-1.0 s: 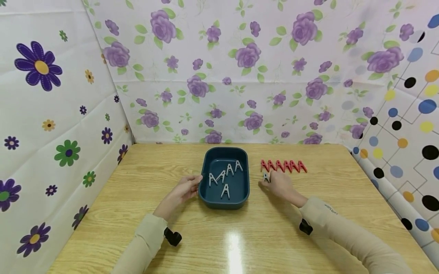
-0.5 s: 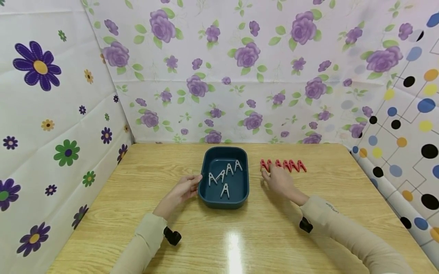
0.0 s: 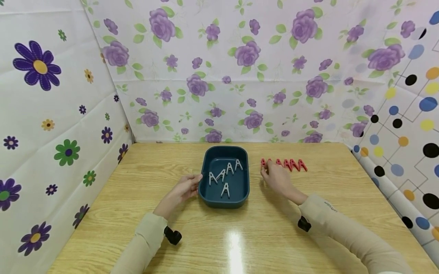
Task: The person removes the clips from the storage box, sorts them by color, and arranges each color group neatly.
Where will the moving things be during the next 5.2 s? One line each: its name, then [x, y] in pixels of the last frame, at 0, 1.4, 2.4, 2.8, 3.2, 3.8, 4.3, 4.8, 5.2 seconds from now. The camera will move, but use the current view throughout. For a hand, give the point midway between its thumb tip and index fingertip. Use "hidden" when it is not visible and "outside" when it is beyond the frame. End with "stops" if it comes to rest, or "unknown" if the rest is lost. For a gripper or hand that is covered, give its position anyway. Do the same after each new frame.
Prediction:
light gray clothespin: [225, 190] [225, 190] [225, 190] [224, 188] [223, 186] [227, 180] [226, 175] [226, 171] [228, 169]
right hand: [260, 169] [238, 164] [222, 190] [222, 193] [222, 189] [226, 184] [227, 179] [225, 174] [228, 174]

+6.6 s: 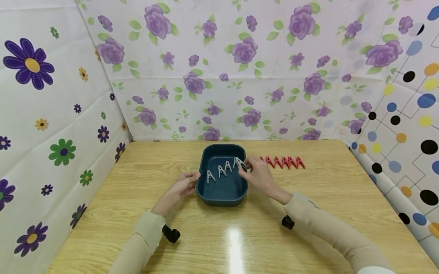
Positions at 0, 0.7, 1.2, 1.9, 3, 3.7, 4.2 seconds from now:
light gray clothespin: [240, 162] [247, 162] [252, 163] [257, 164] [263, 166] [266, 169] [270, 171]
right hand: [239, 166] [246, 166] [250, 166] [255, 168] [260, 170] [263, 172] [267, 174]

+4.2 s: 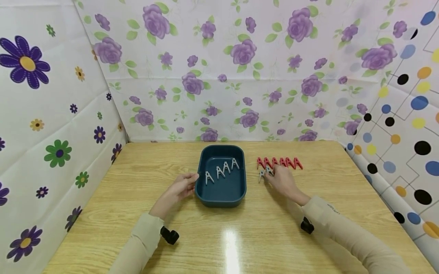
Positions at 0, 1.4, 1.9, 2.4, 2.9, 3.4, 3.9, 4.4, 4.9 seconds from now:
right hand: [266, 175] [270, 178] [269, 175] [261, 165] [252, 160] [241, 160] [233, 158] [232, 161] [228, 164]

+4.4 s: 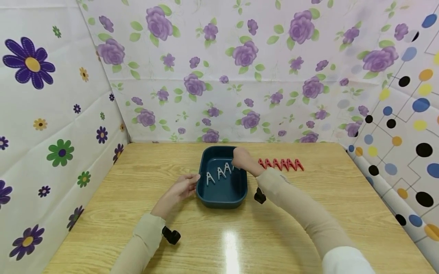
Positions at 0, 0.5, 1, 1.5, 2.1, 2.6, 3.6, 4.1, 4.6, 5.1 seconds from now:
light gray clothespin: [235, 166] [232, 167] [231, 163] [230, 159] [228, 155] [231, 153] [241, 156] [246, 159] [250, 162] [254, 162]
right hand: [233, 162] [229, 165] [229, 166] [229, 165] [229, 160] [231, 154] [240, 157] [244, 161] [250, 164] [253, 164]

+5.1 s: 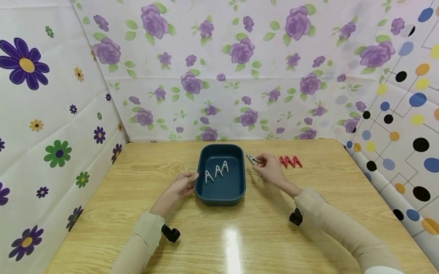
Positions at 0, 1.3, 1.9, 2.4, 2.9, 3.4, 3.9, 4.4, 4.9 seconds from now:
light gray clothespin: [252, 159] [264, 160] [270, 162] [273, 163] [277, 167] [278, 172] stops
right hand: [251, 161] [262, 162] [267, 164] [268, 165] [272, 169] [274, 173] [275, 175] [276, 169] [272, 166]

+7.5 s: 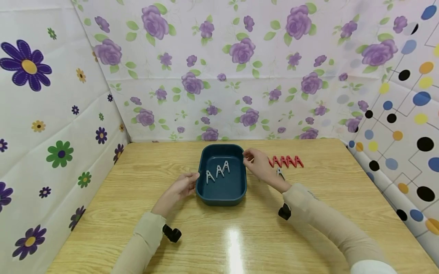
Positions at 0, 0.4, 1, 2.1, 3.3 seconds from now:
light gray clothespin: [226, 166] [226, 166] [226, 166] [225, 168] [226, 157]
right hand: [240, 156] [233, 157] [225, 163] [223, 171] [226, 159]

